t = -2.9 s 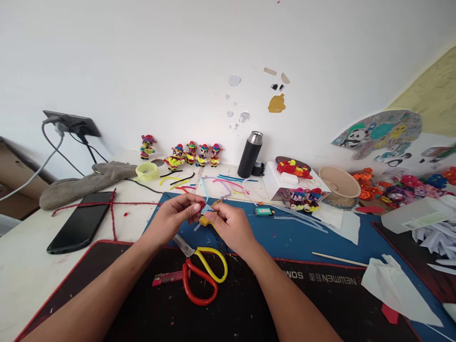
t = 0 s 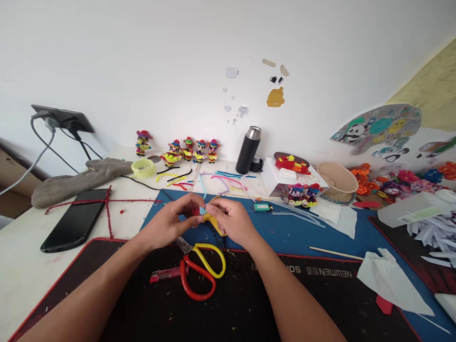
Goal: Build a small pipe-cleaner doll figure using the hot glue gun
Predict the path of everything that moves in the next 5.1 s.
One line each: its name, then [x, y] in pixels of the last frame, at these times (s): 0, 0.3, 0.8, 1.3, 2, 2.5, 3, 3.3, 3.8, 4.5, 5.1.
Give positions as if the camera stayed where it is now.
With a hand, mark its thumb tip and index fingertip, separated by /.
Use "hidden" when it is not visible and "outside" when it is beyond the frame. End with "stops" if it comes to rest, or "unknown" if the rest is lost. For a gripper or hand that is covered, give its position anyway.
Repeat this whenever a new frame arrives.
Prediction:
left hand: [206, 216]/[204, 211] [206, 216]/[203, 211] [205, 211]/[205, 205] [206, 210]/[204, 201] [197, 201]/[203, 190] [196, 200]/[197, 200] [198, 203]/[202, 196] [199, 203]/[201, 200] [199, 207]/[200, 202] [199, 210]/[201, 207] [198, 211]/[201, 208]
right hand: [205, 206]/[205, 212] [205, 206]/[204, 211] [206, 205]/[205, 208] [208, 202]/[207, 206] [199, 210]/[202, 216] [198, 211]/[197, 214] [199, 208]/[198, 219] [197, 210]/[199, 221] [201, 209]/[203, 217] stops

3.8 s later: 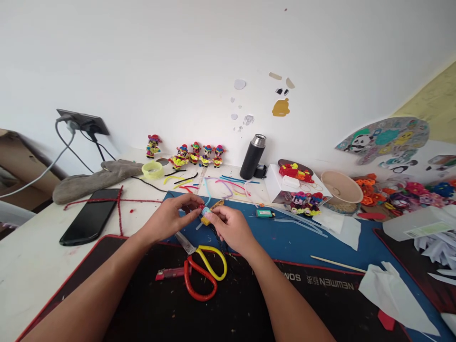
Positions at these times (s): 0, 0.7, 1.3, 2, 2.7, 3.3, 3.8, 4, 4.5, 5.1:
small pipe-cleaner doll body: [204, 212] [204, 212] [204, 213] [204, 214] [204, 212] [205, 213] [205, 209] [198, 202] [205, 209] [210, 217]
left hand: [204, 211]/[205, 205] [204, 214]/[206, 210] [203, 215]/[205, 212] [202, 216]/[205, 213] [205, 213]/[205, 210] [209, 210]/[206, 204] [210, 208]/[206, 212] [203, 202]/[202, 206] [211, 209]/[207, 213] [214, 221]/[215, 200]
right hand: [206, 212]/[207, 220] [206, 214]/[207, 220] [206, 215]/[208, 222] [206, 215]/[206, 222] [207, 214]/[208, 221] [205, 215]/[205, 222] [205, 214]/[202, 218] [207, 212]/[204, 218] [212, 208]/[209, 209] [210, 208]/[211, 215]

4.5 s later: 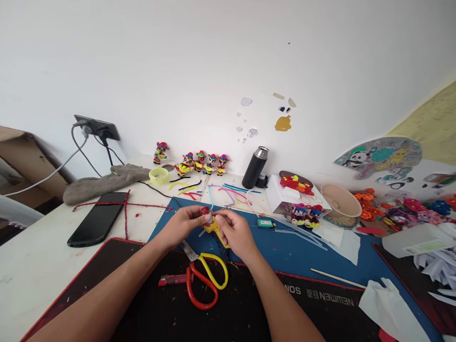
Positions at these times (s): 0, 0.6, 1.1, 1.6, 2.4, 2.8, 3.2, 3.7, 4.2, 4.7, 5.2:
small pipe-cleaner doll body: [209, 216] [213, 225] [213, 226] [212, 227] [211, 214] [210, 209] [213, 211] [214, 213] [187, 189] stops
left hand: [215, 216]/[210, 220] [217, 229]/[218, 208] [217, 232]/[223, 211] [218, 217]/[221, 213] [213, 211]/[213, 207] [209, 210]/[203, 204] [214, 214]/[210, 208] [217, 218]/[211, 213] [187, 188]/[185, 191] [186, 188]/[187, 193] [187, 189]/[188, 193]
right hand: [215, 215]/[212, 217] [214, 216]/[214, 222] [211, 218]/[216, 223] [217, 215]/[215, 221] [219, 210]/[215, 213] [214, 214]/[213, 218] [215, 213]/[216, 220] [215, 215]/[215, 220] [218, 199]/[219, 206] [208, 201]/[214, 200] [207, 195]/[209, 199]

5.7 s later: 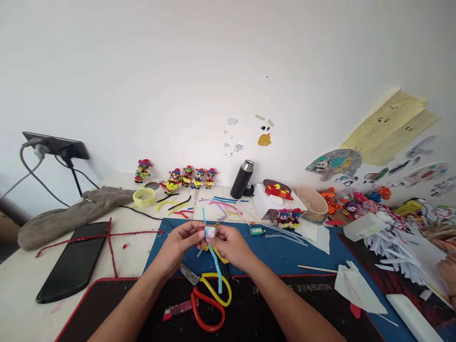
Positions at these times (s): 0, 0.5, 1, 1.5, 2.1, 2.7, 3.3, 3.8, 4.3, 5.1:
small pipe-cleaner doll body: [209, 232] [218, 247] [218, 250] [220, 260] [203, 228] [203, 230] [205, 230] [208, 233] [209, 234] [212, 238]
light blue pipe cleaner: [213, 254] [203, 270] [185, 274] [209, 274] [199, 253] [198, 254] [200, 254] [201, 253] [208, 254] [212, 259]
yellow hot glue gun: [218, 253] [218, 253] [218, 253] [218, 253] [218, 253] [215, 242] [239, 225] [236, 222] [246, 225] [250, 232]
left hand: [208, 231]/[207, 229] [218, 248]/[216, 244] [218, 249]/[217, 246] [219, 260]/[220, 256] [203, 230]/[200, 225] [204, 231]/[201, 225] [205, 229]/[203, 227] [209, 233]/[205, 230] [210, 236]/[204, 230] [213, 239]/[207, 232]
right hand: [203, 239]/[210, 241] [222, 221]/[221, 227] [211, 227]/[214, 232] [213, 224]/[208, 229] [220, 241]/[221, 238] [214, 254]/[218, 241] [239, 229]/[231, 231] [228, 222]/[221, 225] [237, 224]/[225, 231] [235, 228]/[226, 239]

